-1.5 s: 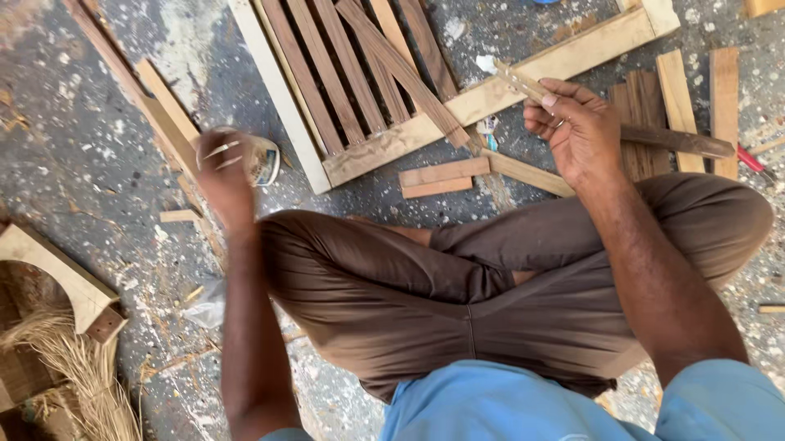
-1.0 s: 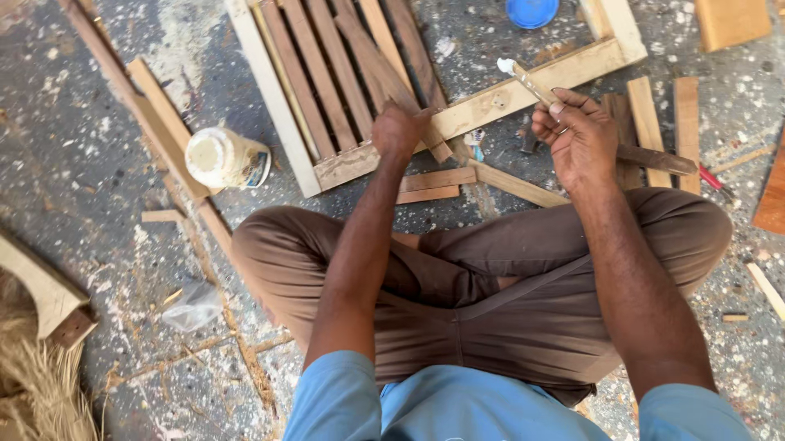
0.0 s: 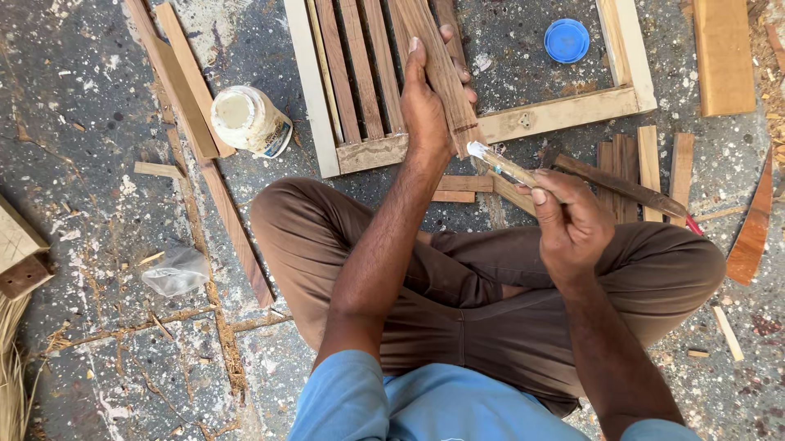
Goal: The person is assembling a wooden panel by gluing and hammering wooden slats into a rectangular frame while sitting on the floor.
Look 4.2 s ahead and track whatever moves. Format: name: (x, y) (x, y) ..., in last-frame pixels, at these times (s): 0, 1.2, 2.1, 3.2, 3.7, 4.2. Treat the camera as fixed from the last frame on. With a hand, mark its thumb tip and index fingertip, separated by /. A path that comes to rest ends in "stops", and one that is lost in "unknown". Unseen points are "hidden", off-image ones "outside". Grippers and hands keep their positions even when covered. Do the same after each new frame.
brown wooden slat: (437, 59) (438, 60) (502, 67) (543, 99) (549, 98) (557, 91)
wooden glue applicator stick: (518, 174) (529, 177) (704, 106) outside outside outside
left hand: (414, 49)/(450, 35) (414, 49)/(451, 29) (530, 63)/(519, 61) (531, 147)/(524, 121) stops
right hand: (537, 191)/(540, 176) (542, 197)/(546, 178) (730, 138)/(741, 121) outside outside outside

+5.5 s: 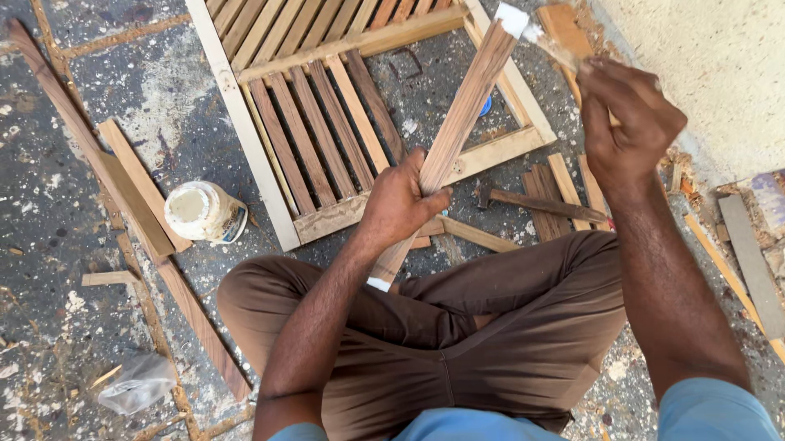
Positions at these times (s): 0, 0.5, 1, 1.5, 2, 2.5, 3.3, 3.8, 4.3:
brown wooden slat: (444, 153) (419, 133) (424, 125) (431, 121) (433, 128) (437, 127) (443, 134) stops
wooden glue applicator stick: (577, 64) (553, 74) (501, 79) (556, 103) (559, 92) (562, 88) (557, 79) (522, 132) (568, 104)
left hand: (446, 195)/(432, 176) (429, 150)/(434, 128) (426, 157)/(413, 118) (427, 157)/(414, 118) (429, 160)/(418, 123) (430, 162)/(421, 125) (432, 167)/(427, 132) stops
right hand: (598, 77)/(590, 71) (569, 100)/(574, 80) (522, 120)/(529, 97) (584, 133)/(587, 118) (588, 119)/(588, 106) (591, 106)/(587, 95) (588, 80)/(583, 72) (573, 136)/(569, 128) (602, 122)/(596, 116)

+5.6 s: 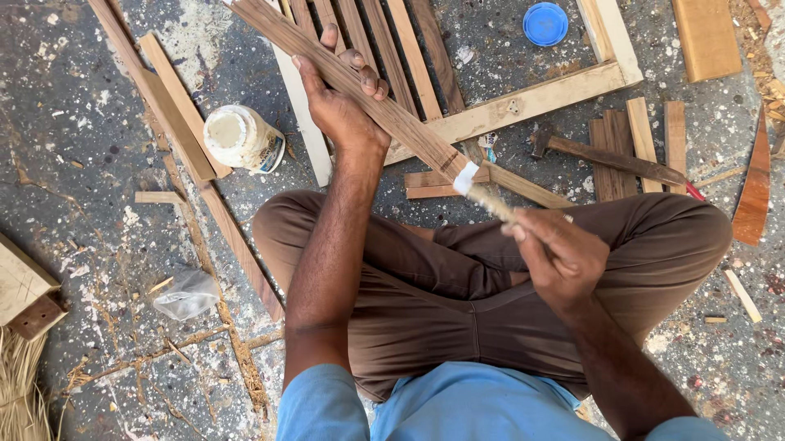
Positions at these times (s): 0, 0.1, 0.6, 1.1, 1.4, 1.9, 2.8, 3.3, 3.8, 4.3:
brown wooden slat: (351, 88) (352, 89) (356, 90) (382, 91) (395, 91) (392, 92) (415, 107) (416, 107) (425, 110) (428, 113)
wooden glue applicator stick: (505, 213) (505, 213) (523, 194) (536, 190) (531, 184) (550, 176) (555, 180) (542, 182) (568, 178) (554, 170)
left hand: (295, 64)/(332, 34) (295, 64)/(333, 34) (296, 64)/(334, 39) (316, 69)/(351, 56) (332, 67)/(365, 56) (329, 69)/(364, 57) (354, 108)/(383, 78) (360, 100)/(388, 80) (365, 104)/(394, 77) (368, 113)/(398, 80)
right hand: (525, 224)/(523, 210) (530, 224)/(528, 209) (534, 215)/(531, 198) (552, 216)/(558, 198) (544, 208)/(554, 193) (567, 203)/(574, 188) (561, 207)/(567, 192) (572, 210)/(557, 185) (574, 209)/(589, 176) (558, 194)/(574, 167)

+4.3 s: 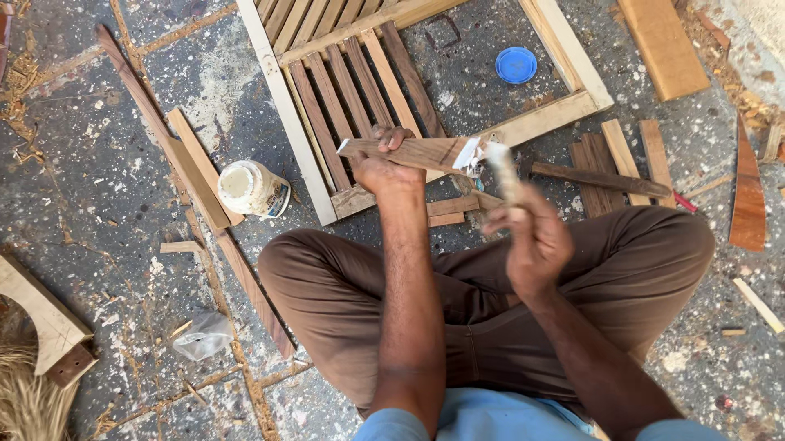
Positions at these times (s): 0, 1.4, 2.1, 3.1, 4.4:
brown wooden slat: (405, 151) (399, 152) (401, 160) (400, 161) (355, 142)
wooden glue applicator stick: (509, 186) (480, 222) (509, 186) (489, 193) (507, 98)
left hand: (351, 158)/(373, 126) (347, 159)/(368, 133) (350, 161)/(371, 139) (352, 171)/(372, 143) (334, 118)/(336, 120)
right hand: (518, 208)/(525, 181) (507, 238)/(510, 218) (529, 197)/(528, 181) (500, 210)/(502, 191) (523, 110)/(520, 98)

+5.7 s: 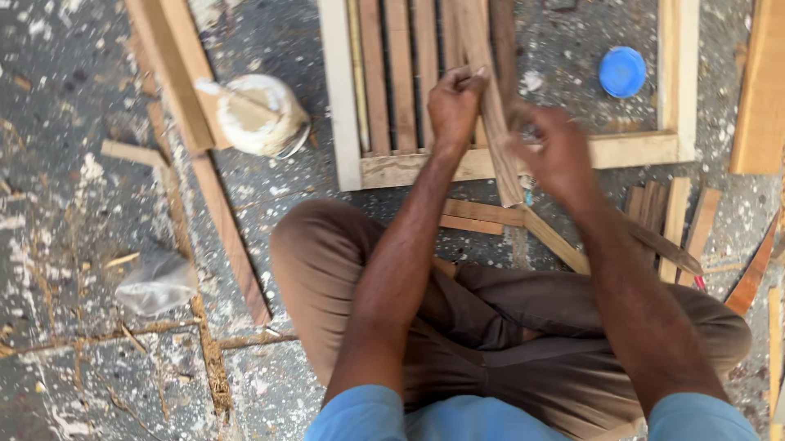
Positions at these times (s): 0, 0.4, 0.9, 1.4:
brown wooden slat: (487, 86) (517, 106) (572, 89) (524, 84)
left hand: (484, 72)/(478, 71) (496, 89)/(488, 84) (497, 134)/(484, 130) (501, 145)/(486, 143)
right hand: (503, 140)/(514, 109) (521, 146)/(530, 111) (560, 107)/(581, 78) (517, 103)/(537, 74)

